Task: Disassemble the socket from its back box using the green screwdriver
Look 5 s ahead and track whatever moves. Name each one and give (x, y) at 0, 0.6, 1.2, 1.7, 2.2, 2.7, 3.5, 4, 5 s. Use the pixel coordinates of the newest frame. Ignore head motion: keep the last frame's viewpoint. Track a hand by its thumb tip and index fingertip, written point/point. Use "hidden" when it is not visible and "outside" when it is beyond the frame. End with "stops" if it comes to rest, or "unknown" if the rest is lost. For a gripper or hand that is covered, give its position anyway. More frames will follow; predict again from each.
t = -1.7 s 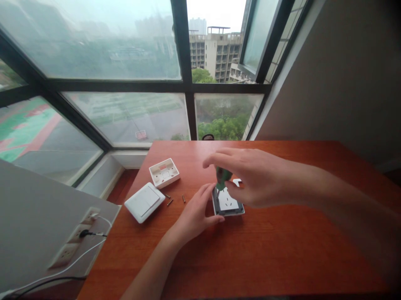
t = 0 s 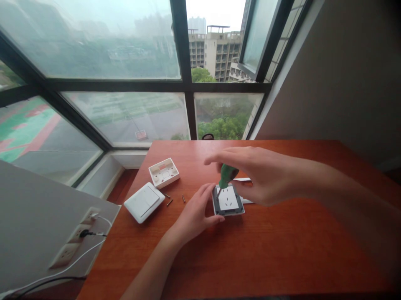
green-handled screwdriver: (225, 179) (227, 178) (227, 179) (225, 178) (227, 175) (224, 179) (225, 179) (225, 179) (251, 173)
right hand: (229, 181)/(208, 165) (223, 169)/(221, 164) (231, 178)/(218, 173) (230, 182)/(206, 169) (227, 180)/(209, 168) (225, 175)/(213, 171) (231, 180)/(206, 170) (232, 182)/(210, 174) (263, 168)/(258, 163)

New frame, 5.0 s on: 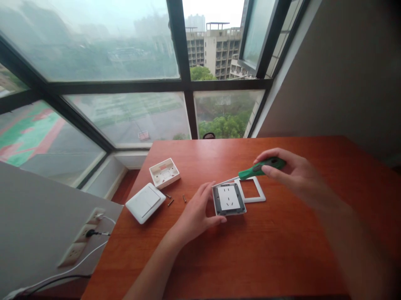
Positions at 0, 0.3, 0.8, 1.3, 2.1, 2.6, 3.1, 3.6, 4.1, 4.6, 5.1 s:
green-handled screwdriver: (252, 172) (257, 182) (256, 180) (254, 182) stops
left hand: (224, 220)/(219, 184) (214, 202)/(215, 189) (215, 197)/(214, 202) (215, 195)/(211, 201) (214, 196)/(212, 201) (213, 194)/(212, 200) (214, 197)/(211, 202) (213, 195)/(211, 202) (211, 195)/(210, 202) (202, 190)/(200, 194) (175, 202)/(174, 203)
right hand: (264, 167)/(259, 162) (275, 176)/(272, 177) (273, 178)/(270, 178) stops

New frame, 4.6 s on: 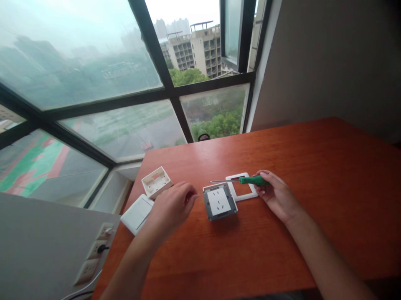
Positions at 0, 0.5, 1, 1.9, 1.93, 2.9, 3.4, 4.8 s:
green-handled screwdriver: (244, 181) (244, 180) (244, 180) (243, 180) (243, 180) (243, 177) (253, 177) (258, 173)
grey and white socket module: (219, 202) (219, 202) (219, 202) (221, 202) (221, 202) (205, 203) (193, 222) (196, 222)
white plastic back box: (220, 203) (220, 203) (220, 203) (220, 203) (220, 203) (220, 203) (220, 203) (194, 178)
small metal screw: (198, 196) hidden hidden (174, 206) stops
left hand: (192, 195)/(191, 200) (169, 210)/(169, 211) (201, 209)/(200, 197) (223, 222)/(221, 189) (224, 222)/(222, 190) (207, 217)/(202, 188) (192, 236)/(191, 207) (200, 186)/(199, 166)
right hand: (261, 174)/(260, 174) (261, 174)/(260, 174) (261, 174)/(260, 173) (261, 174)/(260, 174) (261, 174)/(260, 174) (261, 173)/(260, 175) (254, 188)/(247, 179) (253, 179)/(254, 178)

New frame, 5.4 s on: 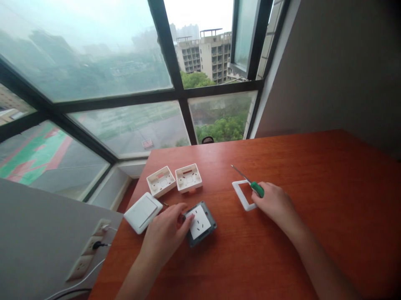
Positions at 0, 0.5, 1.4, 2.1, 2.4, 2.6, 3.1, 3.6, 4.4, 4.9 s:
green-handled screwdriver: (253, 185) (219, 199) (219, 204) (224, 200) (227, 196) (233, 193) (232, 190) (205, 180) (197, 186) (197, 186)
grey and white socket module: (199, 223) (203, 224) (178, 234) (152, 235) (151, 233) (152, 237) stops
white socket cover frame: (247, 194) (207, 217) (179, 234) (152, 236) (151, 234) (152, 238) stops
white light switch panel: (143, 212) (143, 212) (143, 212) (140, 205) stops
left hand: (191, 214)/(189, 208) (192, 214)/(194, 211) (170, 225)/(171, 218) (145, 227)/(145, 221) (141, 225)/(141, 219) (134, 225)/(132, 220) (246, 240)/(249, 241) (261, 249)/(261, 245) (258, 245)/(259, 243) (240, 216)/(241, 214)
right hand: (256, 191)/(258, 195) (221, 208)/(221, 207) (221, 211)/(219, 213) (227, 208)/(224, 209) (230, 204)/(228, 205) (236, 198)/(233, 197) (238, 196)/(234, 187) (207, 186)/(207, 181) (214, 192)/(207, 190) (237, 192)/(232, 194)

